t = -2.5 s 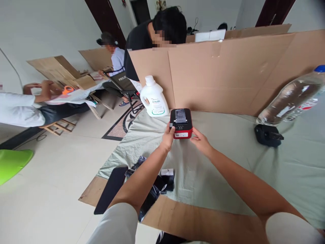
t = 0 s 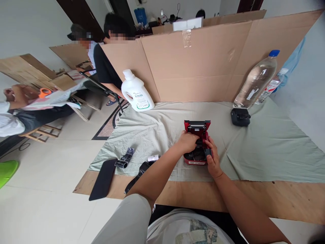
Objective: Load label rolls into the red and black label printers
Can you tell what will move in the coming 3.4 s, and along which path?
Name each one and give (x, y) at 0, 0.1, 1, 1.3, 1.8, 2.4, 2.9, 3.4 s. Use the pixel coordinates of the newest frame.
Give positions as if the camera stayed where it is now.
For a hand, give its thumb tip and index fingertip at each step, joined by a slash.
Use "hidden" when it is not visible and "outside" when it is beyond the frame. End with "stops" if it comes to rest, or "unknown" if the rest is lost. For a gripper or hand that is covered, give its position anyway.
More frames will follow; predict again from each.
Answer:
black label roll with white core: hidden hidden (142, 156) (132, 161) stops
black label roll with loose tail: (140, 172) (140, 172) (140, 172) (140, 172) (141, 181) (199, 151) stops
left hand: (196, 144)/(199, 141) (197, 146)/(198, 143) (144, 150)/(146, 143) (131, 159)/(141, 149) (142, 174)/(151, 172) (196, 144)/(198, 140) (196, 144)/(197, 142) (190, 130)/(190, 119)
right hand: (209, 155)/(206, 141) (208, 155)/(206, 141) (207, 154)/(205, 142) (207, 154)/(205, 142) (206, 154)/(205, 142) (206, 154)/(210, 139) (212, 154)/(203, 149) (206, 155)/(203, 148)

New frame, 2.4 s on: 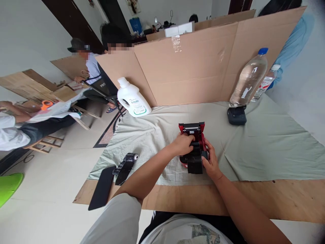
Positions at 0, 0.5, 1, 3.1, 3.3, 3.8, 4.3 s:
red and black label printer: (193, 145) (193, 145) (193, 146) (194, 149) (183, 143) (148, 115) (147, 114)
left hand: (192, 147)/(194, 142) (193, 146)/(194, 144) (184, 133)/(184, 122) unknown
right hand: (202, 156)/(206, 141) (207, 156)/(198, 152) (202, 157)/(198, 151) (212, 153)/(205, 140) (206, 155)/(201, 142) (199, 155)/(194, 147) (193, 158)/(191, 151)

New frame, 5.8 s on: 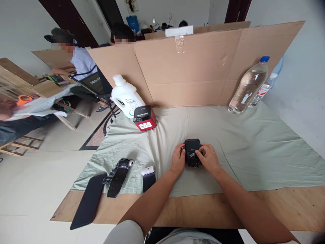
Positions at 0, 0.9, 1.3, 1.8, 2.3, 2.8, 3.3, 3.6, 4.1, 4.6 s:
black marbled label roll: hidden hidden hidden hidden hidden (197, 147) (198, 148) (198, 150) (143, 182) (132, 190)
left hand: (183, 149)/(185, 145) (188, 149)/(187, 139) (185, 151)/(187, 139) (187, 149)/(186, 142) (190, 149)/(186, 138) (193, 145)/(195, 144) (196, 148)/(193, 145) (196, 147)/(195, 142) (147, 166)/(149, 161) (141, 178)/(142, 172)
right hand: (196, 150)/(198, 150) (196, 153)/(200, 140) (196, 154)/(201, 141) (196, 153)/(201, 141) (197, 153)/(200, 143) stops

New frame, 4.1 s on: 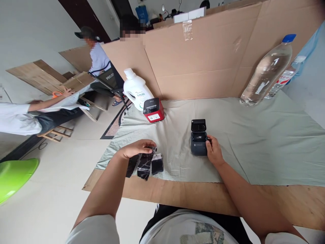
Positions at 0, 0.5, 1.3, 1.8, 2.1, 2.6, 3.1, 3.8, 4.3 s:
black label roll with white core: (132, 165) (132, 165) (138, 144) (203, 143) (205, 141) (204, 141) (205, 139) (202, 141) hidden
black marbled label roll: (147, 159) (140, 169) (144, 161) stops
left hand: (154, 152)/(156, 149) (149, 163)/(151, 158) (139, 145)/(142, 140) (201, 142)/(201, 136) (202, 139)/(203, 134) (201, 139)/(203, 135) (203, 137)/(203, 137) (191, 129)/(195, 123) (196, 144)/(199, 138)
right hand: (207, 141)/(206, 136) (207, 141)/(206, 136) (206, 141)/(206, 136) (200, 146)/(207, 133) (204, 145)/(207, 134) (203, 146)/(204, 136) (199, 147)/(204, 136) (209, 145)/(202, 144) (210, 146)/(202, 137)

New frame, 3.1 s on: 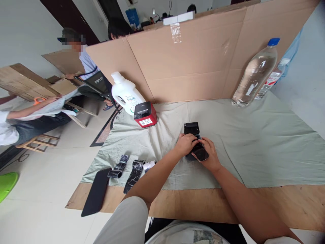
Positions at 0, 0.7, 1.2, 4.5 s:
red and black label printer: (145, 115) (145, 115) (145, 115) (171, 119)
small black label printer: (193, 141) (193, 145) (193, 147) (242, 115)
left hand: (197, 141)/(197, 141) (184, 134)/(188, 128) (189, 150)/(193, 143) unknown
right hand: (194, 152)/(198, 140) (203, 150)/(196, 148) (205, 150)/(196, 141) (184, 140)/(183, 124)

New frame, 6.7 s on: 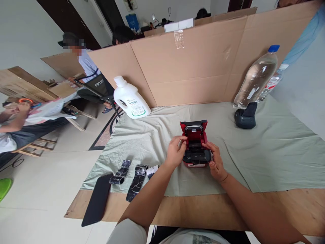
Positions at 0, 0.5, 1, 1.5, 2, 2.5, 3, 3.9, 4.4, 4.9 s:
black label roll with loose tail: (194, 149) (197, 150) (156, 155) (129, 165) (127, 165) stops
black marbled label roll: (138, 180) (138, 180) (138, 180) (138, 180) (159, 177) (197, 147) (198, 148) (195, 149) hidden hidden
left hand: (186, 142)/(188, 138) (197, 147)/(197, 146) (158, 150)/(162, 145) (132, 168)/(140, 160) (157, 176)/(167, 168) (194, 146)/(197, 144) (195, 146)/(199, 141) (187, 135)/(187, 122) (188, 159)/(189, 146) (188, 161)/(188, 148)
right hand: (211, 162)/(207, 143) (210, 159)/(204, 145) (210, 158)/(204, 145) (209, 158)/(204, 145) (207, 159)/(204, 145) (198, 165)/(204, 146) (198, 164)/(204, 147) (198, 166)/(197, 155) (199, 164)/(199, 156) (196, 165)/(205, 145)

